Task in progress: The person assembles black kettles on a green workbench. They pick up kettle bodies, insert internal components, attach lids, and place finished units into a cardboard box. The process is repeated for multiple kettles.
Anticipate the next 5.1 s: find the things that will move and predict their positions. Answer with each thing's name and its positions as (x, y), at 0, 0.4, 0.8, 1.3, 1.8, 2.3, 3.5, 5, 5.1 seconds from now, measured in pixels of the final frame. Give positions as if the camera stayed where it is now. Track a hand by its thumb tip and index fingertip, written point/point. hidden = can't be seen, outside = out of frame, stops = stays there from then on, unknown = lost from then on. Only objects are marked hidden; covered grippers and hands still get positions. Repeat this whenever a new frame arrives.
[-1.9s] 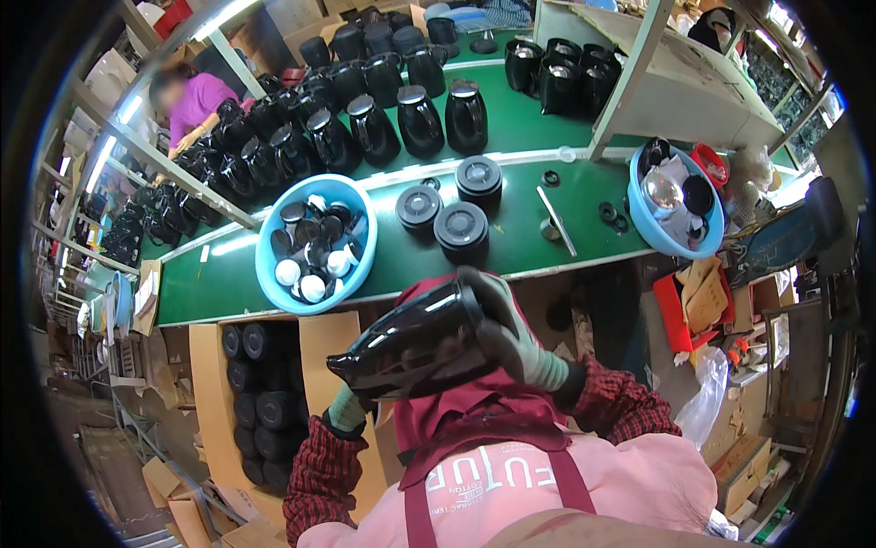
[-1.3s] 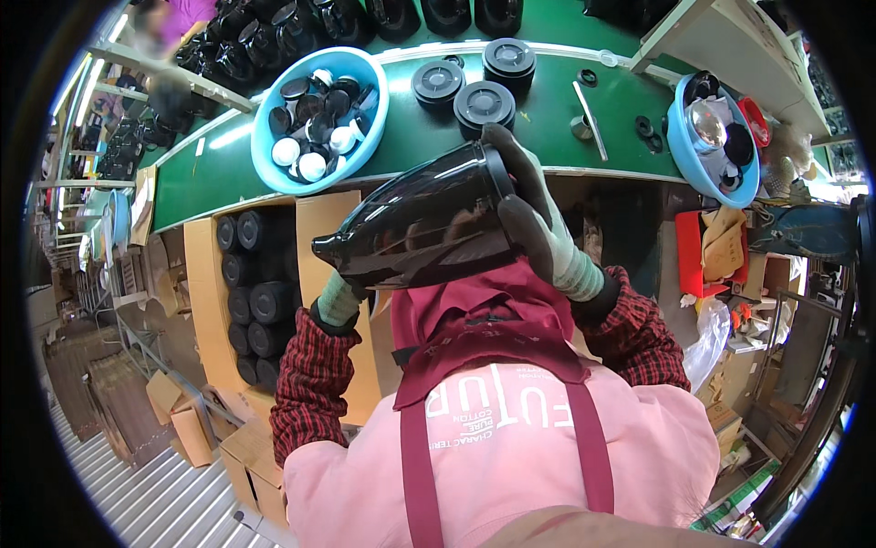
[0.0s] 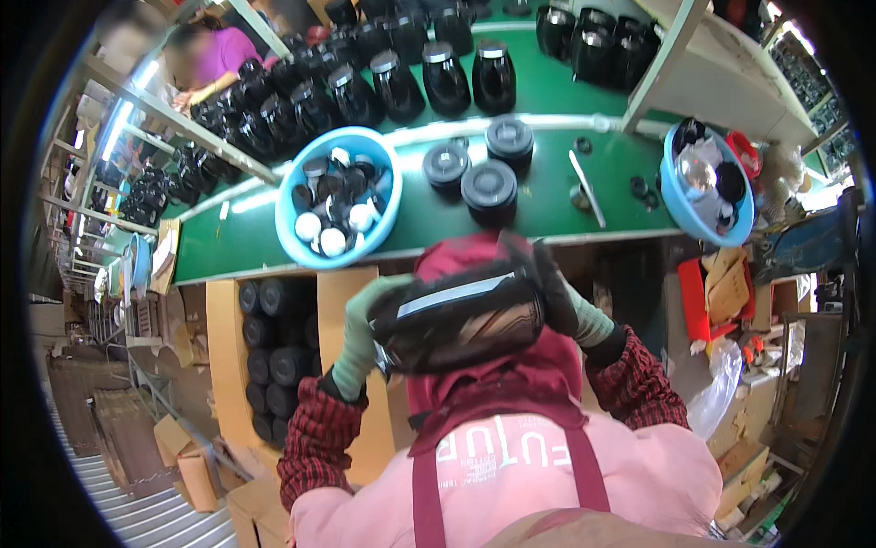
glossy black kettle: (456, 321) (461, 313) (463, 314) (477, 314) (626, 368) (611, 402) (585, 402) (539, 343) (542, 357)
left hand: (425, 322)/(423, 290) (423, 324)/(418, 289) (425, 321)/(418, 280) (446, 313)/(443, 267) (406, 239)/(410, 220) (468, 378)/(456, 367) (463, 318)/(462, 316) (511, 388)/(511, 340) (485, 380)/(486, 324)
right hand: (537, 251)/(499, 244) (541, 267)/(514, 245) (525, 270)/(508, 233) (518, 304)/(517, 277) (613, 329)/(600, 319) (621, 352)/(605, 343) (626, 346)/(606, 337) (528, 363)/(530, 322) (535, 374)/(529, 340)

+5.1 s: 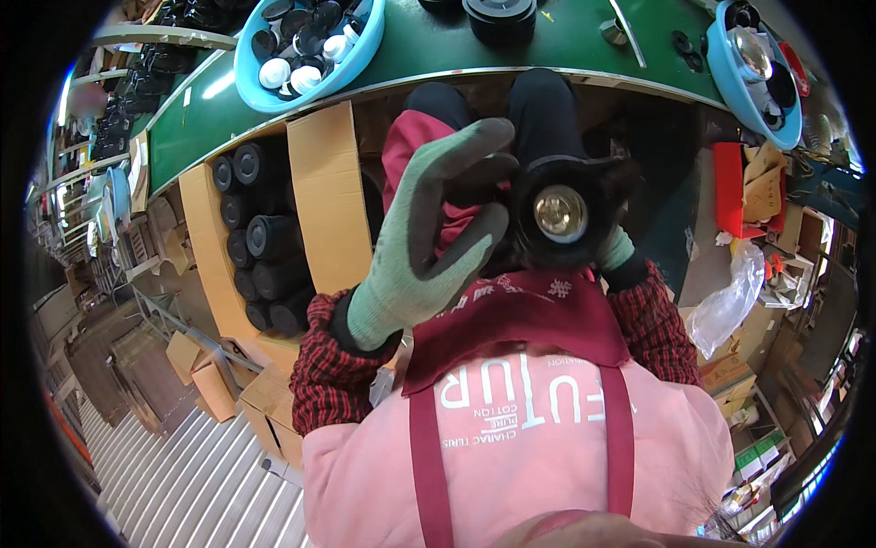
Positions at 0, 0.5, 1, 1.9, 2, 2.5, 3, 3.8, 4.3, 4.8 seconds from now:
glossy black kettle: (564, 208) (548, 210) (546, 199) (509, 153) (503, 147) (496, 171) (502, 172) (490, 175) (482, 189) (496, 186)
metal T-handle wrench: (623, 29) (623, 29) (623, 29) (623, 28) (615, 28) (491, 106) (496, 110) (472, 129) (467, 130) (489, 119)
left hand: (497, 233)/(497, 143) (450, 197)/(476, 144) (544, 270)/(536, 201) (496, 177)/(474, 112) (493, 172)/(468, 110) (470, 104)/(479, 81) (480, 125)/(487, 105) (451, 93)/(435, 89) (449, 158)/(455, 124) (464, 156)/(484, 136)
right hand: (554, 229)/(547, 185) (543, 243)/(541, 190) (541, 213)/(545, 165) (620, 49)/(632, 44) (622, 58)/(624, 52) (529, 130)/(513, 106) (528, 112)/(510, 83) (459, 91)/(457, 80) (462, 124)/(467, 110) (511, 159)/(533, 150)

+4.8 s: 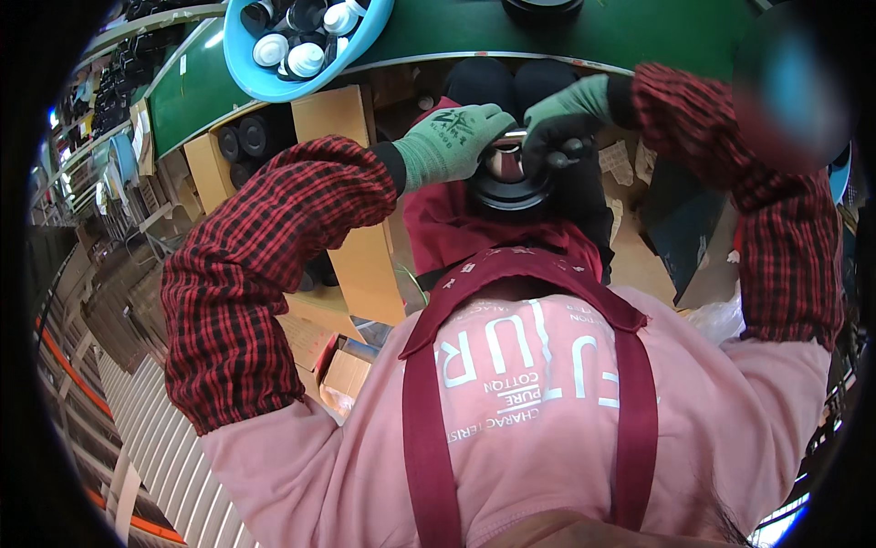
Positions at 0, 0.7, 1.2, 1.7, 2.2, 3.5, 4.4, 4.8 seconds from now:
glossy black kettle: (511, 195) (510, 197) (526, 178) (509, 127) (514, 139) (423, 1) (459, 20) (447, 5)
metal T-handle wrench: (508, 145) (528, 150) (665, 52) (668, 10) stops
black kettle lid: hidden hidden hidden hidden hidden (336, 15) outside outside
left hand: (481, 153)/(505, 133) (533, 135)/(571, 122) (508, 219)/(519, 151) (426, 120)/(447, 73) (498, 187)/(474, 127) (342, 32)/(306, 22) (428, 36)/outside (430, 27)/outside
right hand: (530, 169)/(555, 165) (528, 179)/(542, 198) (644, 8)/(635, 24) (559, 191)/(564, 124) (555, 190)/(563, 153) (443, 67)/outside (464, 60)/outside (453, 42)/outside

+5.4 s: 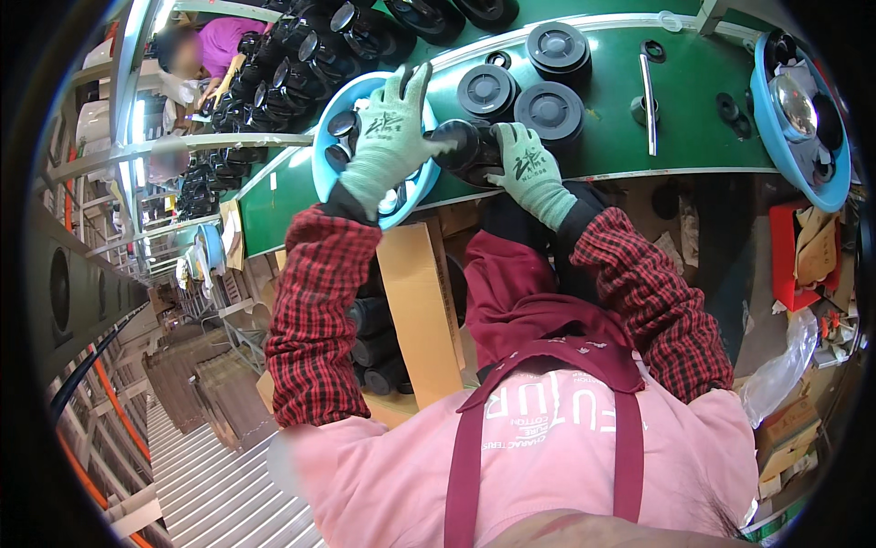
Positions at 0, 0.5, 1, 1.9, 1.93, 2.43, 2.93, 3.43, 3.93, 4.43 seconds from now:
glossy black kettle: (472, 153) (479, 161) (514, 14) outside stops
glossy black kettle: outside outside outside outside outside (551, 271) (524, 273) (501, 271) (468, 296) (485, 304)
black kettle lid: (456, 142) (465, 151) outside outside stops
round black kettle base cap: (549, 111) (549, 111) (549, 111) (549, 111) (549, 111) (549, 111) (555, 98) (547, 95) (519, 284) (530, 287)
left hand: (448, 152)/(432, 80) (462, 180)/(465, 136) (480, 135)/(503, 66) (529, 241)/(532, 211) (525, 233)/(527, 204) (519, 301)/(508, 254) (510, 319)/(505, 286) (496, 319)/(491, 286) (473, 312)/(471, 280) (474, 323)/(468, 287)
right hand: (486, 177)/(496, 131) (488, 184)/(496, 148) (539, 43)/(540, 18) outside outside (596, 270)/(596, 244) (550, 113)/(552, 61) (528, 118)/(538, 63) (527, 339)/(502, 237) (533, 334)/(517, 217)

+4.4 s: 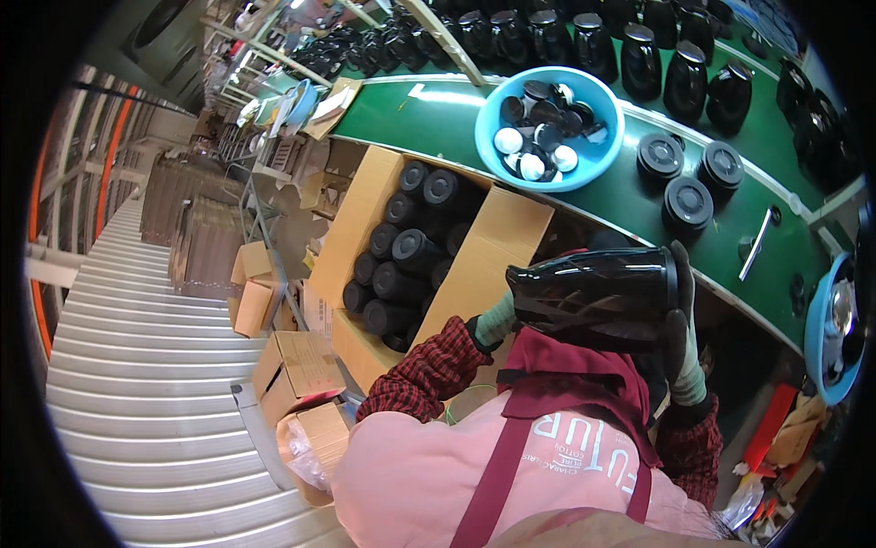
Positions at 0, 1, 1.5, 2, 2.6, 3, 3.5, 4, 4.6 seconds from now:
glossy black kettle: (591, 297) (596, 289) (601, 290) (607, 299) (645, 305) (658, 328) (646, 335) (727, 339) (707, 360)
round black kettle base cap: (673, 290) (663, 291) (658, 300) (679, 319) hidden hidden hidden hidden hidden
left hand: (544, 315)/(557, 283) (503, 295)/(514, 269) (499, 294)/(514, 268) (553, 282)/(569, 267) (624, 298)/(628, 230) (629, 376)/(640, 331) (620, 379)/(627, 343) (607, 290)/(610, 281) (629, 262)/(640, 233)
right hand: (680, 317)/(676, 242) (653, 321)/(666, 259) (648, 326)/(677, 259) (682, 323)/(684, 263) (637, 336)/(671, 290) (651, 331)/(643, 293) (642, 335)/(651, 293) (735, 350)/(749, 329) (749, 369)/(771, 340)

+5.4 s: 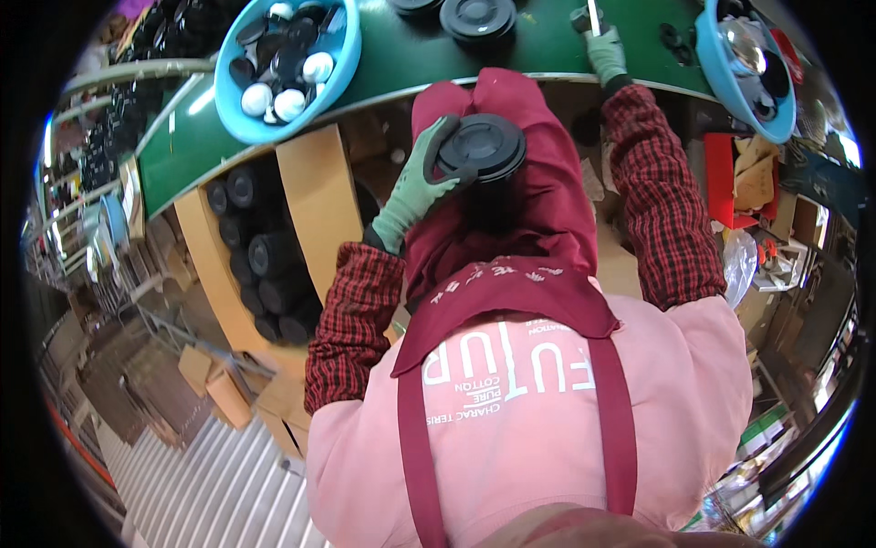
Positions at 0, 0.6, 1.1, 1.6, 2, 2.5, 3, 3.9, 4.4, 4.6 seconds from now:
glossy black kettle: (486, 174) (476, 189) (474, 192) (473, 199) (466, 203) (460, 211) (479, 221) (484, 198) (466, 200) (467, 202)
metal T-handle wrench: (590, 16) (462, 128) (456, 116) (456, 149) (448, 154) (437, 162) (455, 169) (474, 154) (443, 173) (432, 179)
round black kettle base cap: (480, 147) (469, 167) (465, 173) (465, 172) (459, 184) (450, 200) (473, 211) (475, 178) (443, 179) hidden
left hand: (471, 178)/(451, 123) (454, 122)/(457, 108) (457, 133)/(465, 121) (423, 93)/(386, 85) (434, 174)/(426, 171) (416, 183)/(432, 151) (439, 201)/(470, 166) (444, 129)/(456, 100) (435, 219)/(454, 169) (447, 198)/(454, 161)
right hand: (581, 26)/(595, 25) (496, 141)/(483, 116) (466, 164)/(446, 150) (426, 106)/(417, 89) (385, 134)/(382, 127) (439, 157)/(449, 135) (483, 197)/(507, 191) (492, 76)/(487, 70) (394, 149)/(378, 132) (368, 135)/(377, 136)

